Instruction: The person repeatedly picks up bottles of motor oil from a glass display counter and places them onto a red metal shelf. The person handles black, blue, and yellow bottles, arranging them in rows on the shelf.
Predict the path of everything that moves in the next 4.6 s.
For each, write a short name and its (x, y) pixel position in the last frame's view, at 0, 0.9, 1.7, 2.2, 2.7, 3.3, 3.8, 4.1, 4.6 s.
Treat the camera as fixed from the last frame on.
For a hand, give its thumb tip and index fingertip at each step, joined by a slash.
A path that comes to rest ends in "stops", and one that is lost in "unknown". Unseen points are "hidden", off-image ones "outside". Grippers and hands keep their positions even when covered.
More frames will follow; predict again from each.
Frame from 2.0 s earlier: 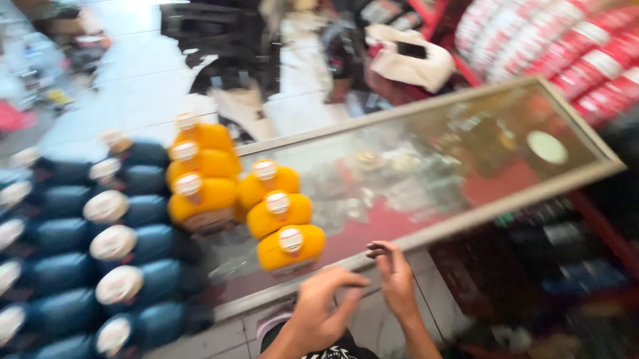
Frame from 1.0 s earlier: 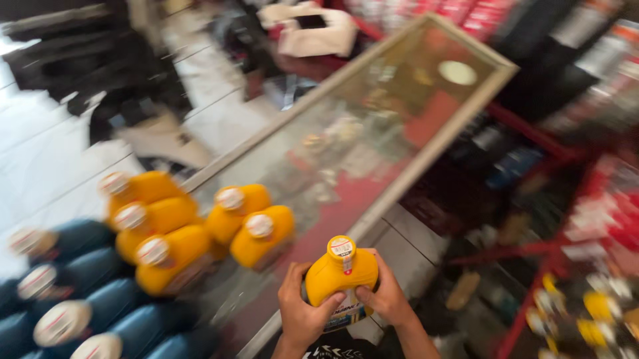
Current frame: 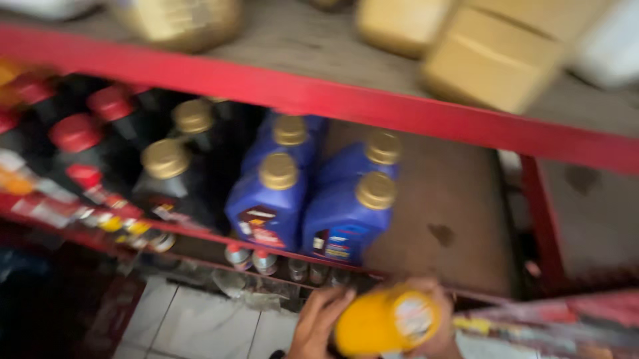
yellow motor oil bottle: (384, 321) (420, 240) (424, 228) stops
yellow motor oil bottle: outside outside outside outside outside outside outside (196, 331) (245, 299)
left hand: (363, 342)/(344, 297) (354, 295)/(348, 261) (326, 307)/(325, 293) outside outside outside outside outside/(167, 329) (240, 355)/(220, 267)
right hand: (408, 337)/(409, 289) (432, 259)/(429, 222) (406, 337)/(396, 305) outside outside outside outside (218, 346)/(200, 288) (253, 348)/(260, 246)

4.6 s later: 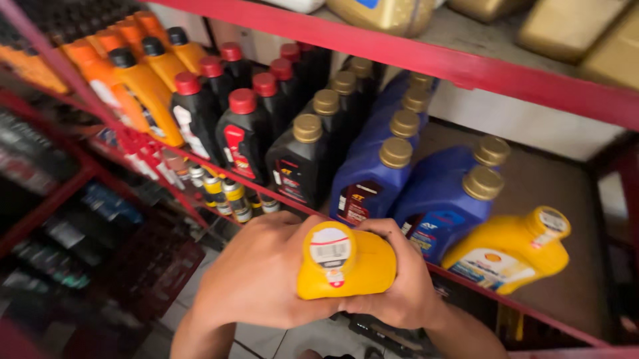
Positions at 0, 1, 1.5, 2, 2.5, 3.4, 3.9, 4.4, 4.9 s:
yellow motor oil bottle: (345, 263) (90, 131) (165, 164) (481, 276) outside (550, 215) (539, 216) (551, 201) (551, 201)
left hand: (337, 305)/(335, 232) outside (109, 119)/(115, 137) (446, 317)/(475, 322) (541, 222)/(543, 205) (562, 238)/(567, 190) (564, 244)/(560, 196) (593, 249)/(583, 202) (296, 298)/(262, 269)
right hand: (339, 308)/(355, 229) outside/(56, 63) (158, 190)/(173, 120) (463, 333)/(498, 327) outside (570, 221)/(528, 210) (554, 221)/(512, 212) (637, 285)/(629, 266) (358, 284)/(342, 278)

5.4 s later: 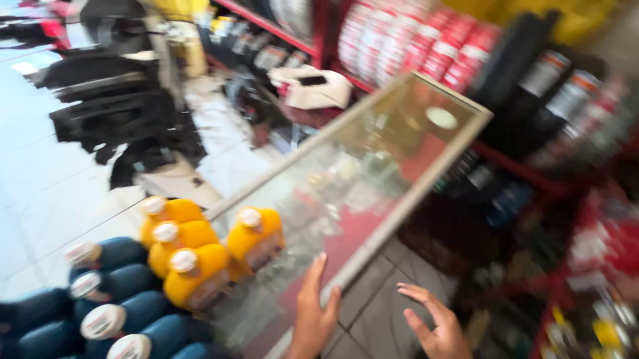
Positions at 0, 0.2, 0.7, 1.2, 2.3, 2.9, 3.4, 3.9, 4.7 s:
yellow motor oil bottle: (256, 238) (256, 238) (256, 238) (254, 231) outside outside hidden hidden hidden
left hand: (337, 287)/(322, 257) (316, 283)/(301, 257) (261, 244)/(222, 231) (267, 240)/(239, 234) outside outside unknown
right hand: (407, 308)/(403, 291) (357, 278)/(351, 263) (315, 244)/(301, 232) (305, 248)/(289, 235) outside outside unknown

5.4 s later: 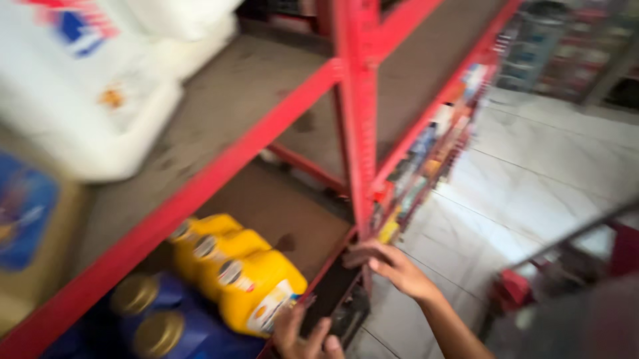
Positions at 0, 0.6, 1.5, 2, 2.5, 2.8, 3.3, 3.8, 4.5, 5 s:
yellow motor oil bottle: hidden outside outside outside outside outside (371, 286) (326, 236) (288, 204) (257, 190)
left hand: (334, 335)/(329, 319) (439, 346)/(447, 333) outside outside outside outside/(426, 341) (357, 301)/(367, 277) (343, 252)/(326, 225) (272, 250)/(236, 235) (260, 248)/(239, 226)
right hand: (369, 258)/(354, 249) outside outside outside outside outside (408, 304)/(412, 265) (359, 243)/(345, 207) (270, 178)/(282, 157) (234, 169)/(242, 147)

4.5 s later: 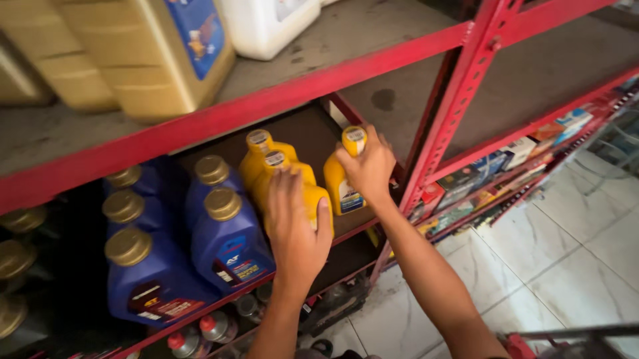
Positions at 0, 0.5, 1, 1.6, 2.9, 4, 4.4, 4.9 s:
yellow motor oil bottle: (346, 175) (323, 152) (321, 156) (360, 155) stops
left hand: (319, 206)/(297, 178) (310, 200)/(301, 173) (309, 200)/(302, 174) (328, 231)/(301, 206) outside outside outside outside
right hand: (339, 147)/(357, 132) (311, 126)/(324, 110) (307, 133)/(328, 116) (439, 260)/(438, 255) unknown

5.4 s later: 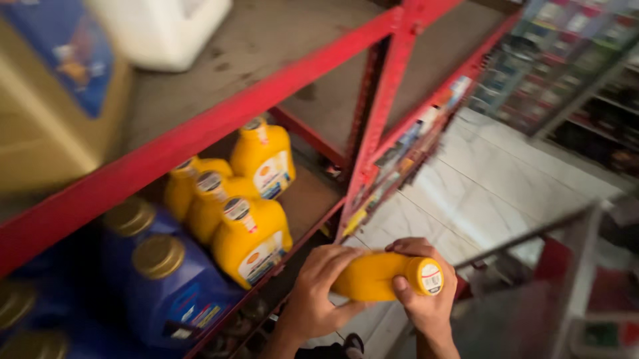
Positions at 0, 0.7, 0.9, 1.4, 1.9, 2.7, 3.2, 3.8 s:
yellow motor oil bottle: (384, 276) (290, 181) (287, 178) (282, 174) (275, 174) (275, 176) hidden hidden
left hand: (369, 298)/(358, 254) (293, 163)/(266, 139) (305, 114)/(268, 97) (288, 148)/(246, 117) (282, 148)/(245, 116) (322, 322)/(322, 299) (376, 357)/(384, 336) outside
right hand: (395, 275)/(400, 250) (282, 163)/(287, 144) (279, 180)/(293, 133) (291, 203)/(308, 150) (284, 205)/(305, 151) (381, 235)/(386, 223) outside outside

